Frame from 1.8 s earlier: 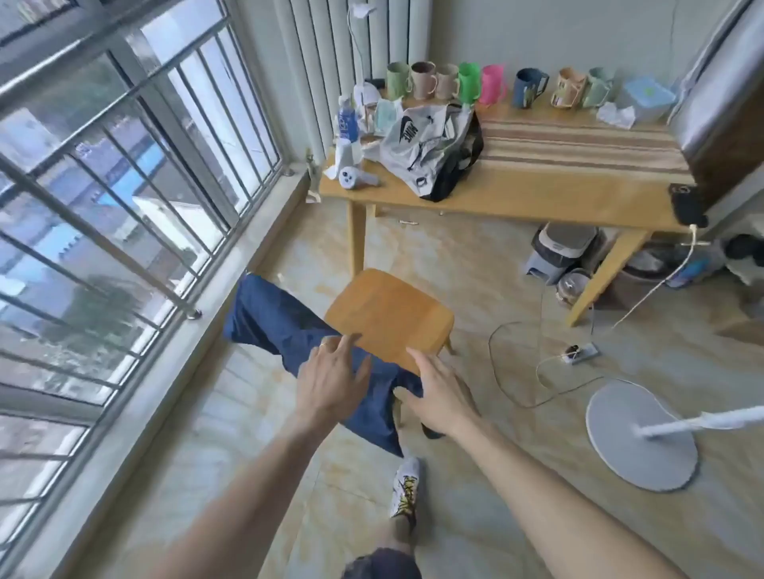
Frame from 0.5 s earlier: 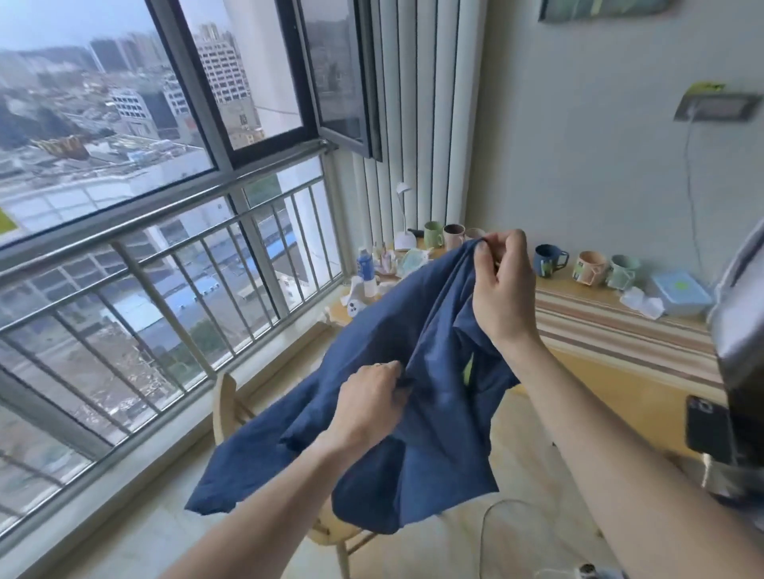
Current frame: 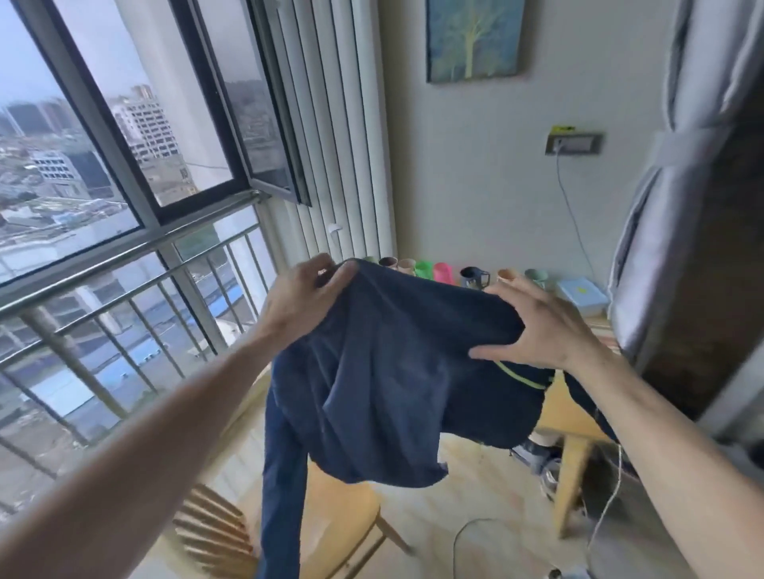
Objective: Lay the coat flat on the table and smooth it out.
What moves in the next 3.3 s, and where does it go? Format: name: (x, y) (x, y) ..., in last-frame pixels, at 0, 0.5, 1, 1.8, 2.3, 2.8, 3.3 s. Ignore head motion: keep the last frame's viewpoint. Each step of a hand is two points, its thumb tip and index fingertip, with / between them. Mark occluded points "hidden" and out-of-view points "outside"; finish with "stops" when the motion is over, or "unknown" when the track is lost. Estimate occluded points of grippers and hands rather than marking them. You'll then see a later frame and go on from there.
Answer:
navy blue hooded coat: (394, 376) (466, 357) (429, 293) (451, 233) (470, 304) (476, 326) (469, 313)
left hand: (356, 261)/(341, 280) (396, 242)/(392, 261) (404, 271)/(388, 261) (385, 238)/(380, 244) (425, 259)/(421, 269) (440, 321)/(447, 313) (408, 266)/(414, 269)
right hand: (473, 352)/(481, 300) (491, 303)/(532, 254) (509, 228)/(499, 235) (584, 158)/(578, 166) (550, 251)/(551, 259) (504, 315)/(499, 288) (510, 261)/(504, 262)

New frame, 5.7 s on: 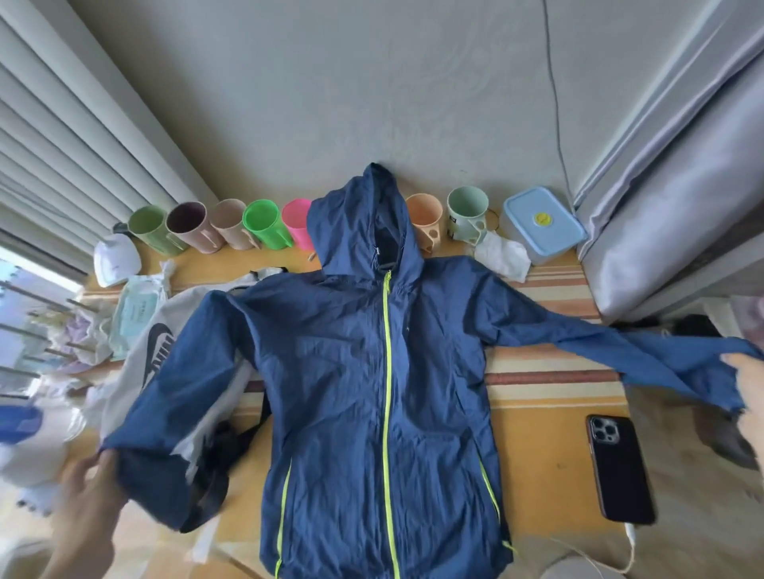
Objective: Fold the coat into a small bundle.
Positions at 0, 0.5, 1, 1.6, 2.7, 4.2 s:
navy blue hooded coat: hidden (363, 396) (333, 367) (372, 373) (378, 388) (363, 332)

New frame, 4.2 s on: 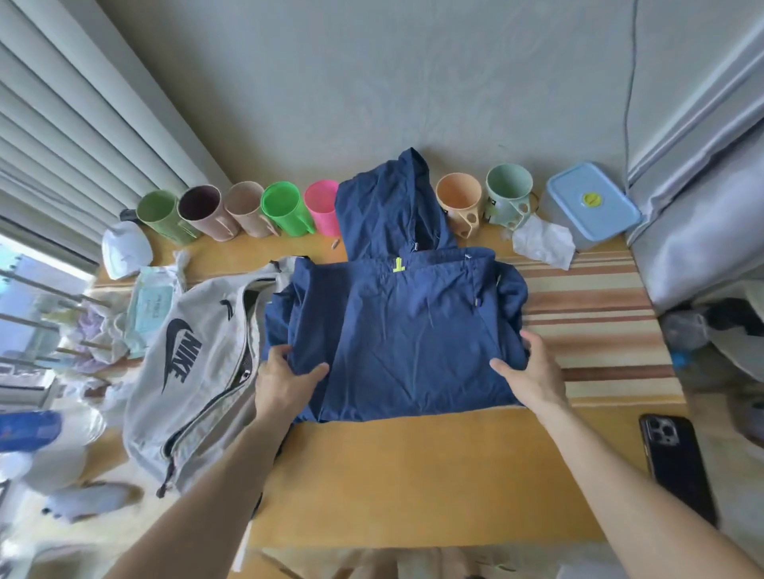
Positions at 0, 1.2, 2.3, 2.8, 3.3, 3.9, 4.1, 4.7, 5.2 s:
navy blue hooded coat: (400, 328) (436, 367) (428, 372) (424, 371) (424, 375) (423, 370) (426, 371) (479, 358) (481, 366)
dark blue mug: hidden hidden (411, 247) (411, 247) (397, 240) (386, 209) stops
left hand: (327, 366)/(295, 353) (366, 347)/(370, 334) (409, 378)/(406, 363) (398, 403)/(388, 406) (318, 379)/(283, 365) (304, 375)/(301, 374) (302, 373)/(299, 382) (549, 385)/(529, 363) (474, 431)/(480, 391)
right hand: (492, 362)/(520, 335) (480, 239)/(494, 240) (453, 322)/(488, 314) (460, 366)/(481, 345) (423, 234)/(414, 219) (410, 191)/(407, 180) (413, 192)/(415, 179) (551, 401)/(536, 388) (521, 400)/(540, 373)

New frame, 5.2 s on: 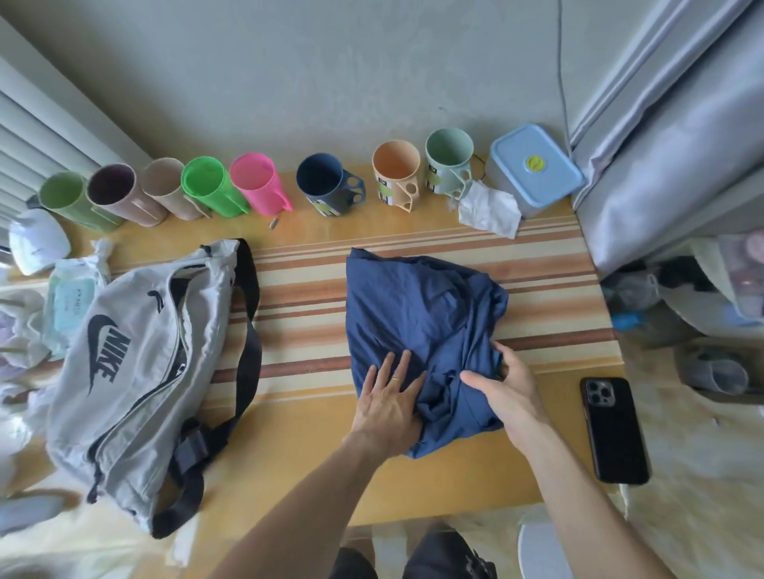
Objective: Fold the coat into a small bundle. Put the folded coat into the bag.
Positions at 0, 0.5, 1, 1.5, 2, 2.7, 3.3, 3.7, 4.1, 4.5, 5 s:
navy blue hooded coat: (424, 344) (424, 345) (442, 390) (436, 399) (503, 403) (374, 367) (174, 353) (113, 390) (137, 370) (122, 403) hidden
light grey Nike bag: (141, 382) (141, 382) (141, 382) (141, 382) (141, 382) (141, 382) (143, 361) (124, 358) (116, 374) (124, 373) (151, 364)
left hand: (416, 410)/(425, 368) (374, 298)/(343, 286) (384, 412)/(412, 410) (389, 418)/(346, 371) (510, 435)/(508, 422) (355, 356)/(350, 346) (132, 417)/(120, 401) (23, 404)/(43, 375) outside (8, 421)/(8, 404) (61, 447)/(60, 417)
right hand: (461, 376)/(481, 347) (411, 395)/(421, 361) (490, 426)/(483, 415) (448, 438)/(446, 419) (513, 398)/(490, 409) (368, 350)/(392, 327) (164, 335)/(192, 308) (106, 371)/(121, 368) (134, 350)/(155, 344) (102, 374)/(138, 343) (94, 434)/(95, 426)

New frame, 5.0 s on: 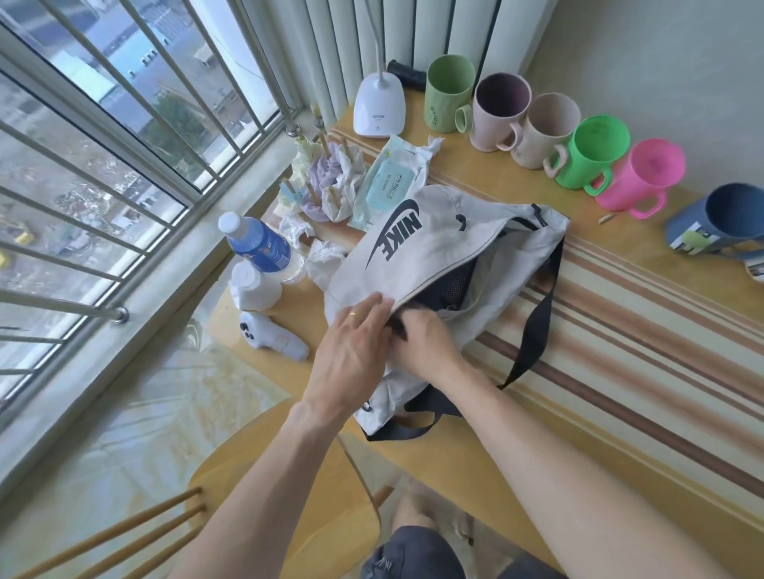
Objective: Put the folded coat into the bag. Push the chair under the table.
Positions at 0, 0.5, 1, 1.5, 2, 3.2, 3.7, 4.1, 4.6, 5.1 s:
light grey Nike bag: (436, 286) (432, 288) (433, 294) (421, 304) stops
wooden chair: (292, 501) (292, 501) (292, 501) (292, 501) (292, 501) (273, 502) (272, 508) (298, 495) (374, 460) (411, 458)
left hand: (381, 327)/(387, 298) (384, 371)/(380, 330) (378, 385)/(381, 350) outside outside outside outside outside (147, 559)/(144, 562) (291, 469)/(291, 474)
right hand: (395, 328)/(388, 318) (432, 316)/(421, 279) (442, 381)/(437, 343) outside outside outside outside outside outside outside

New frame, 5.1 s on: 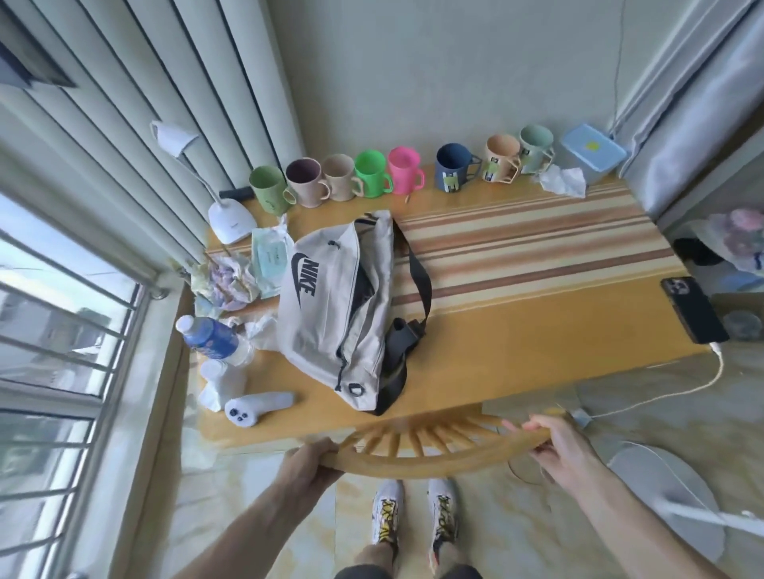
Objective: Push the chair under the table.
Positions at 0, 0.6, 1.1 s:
wooden chair: (430, 444) (425, 445) (423, 429)
left hand: (337, 450)/(339, 451) (350, 447)/(348, 451) (362, 447)/(361, 453)
right hand: (523, 428)/(529, 416) (527, 422)/(530, 405) (536, 411)/(539, 407)

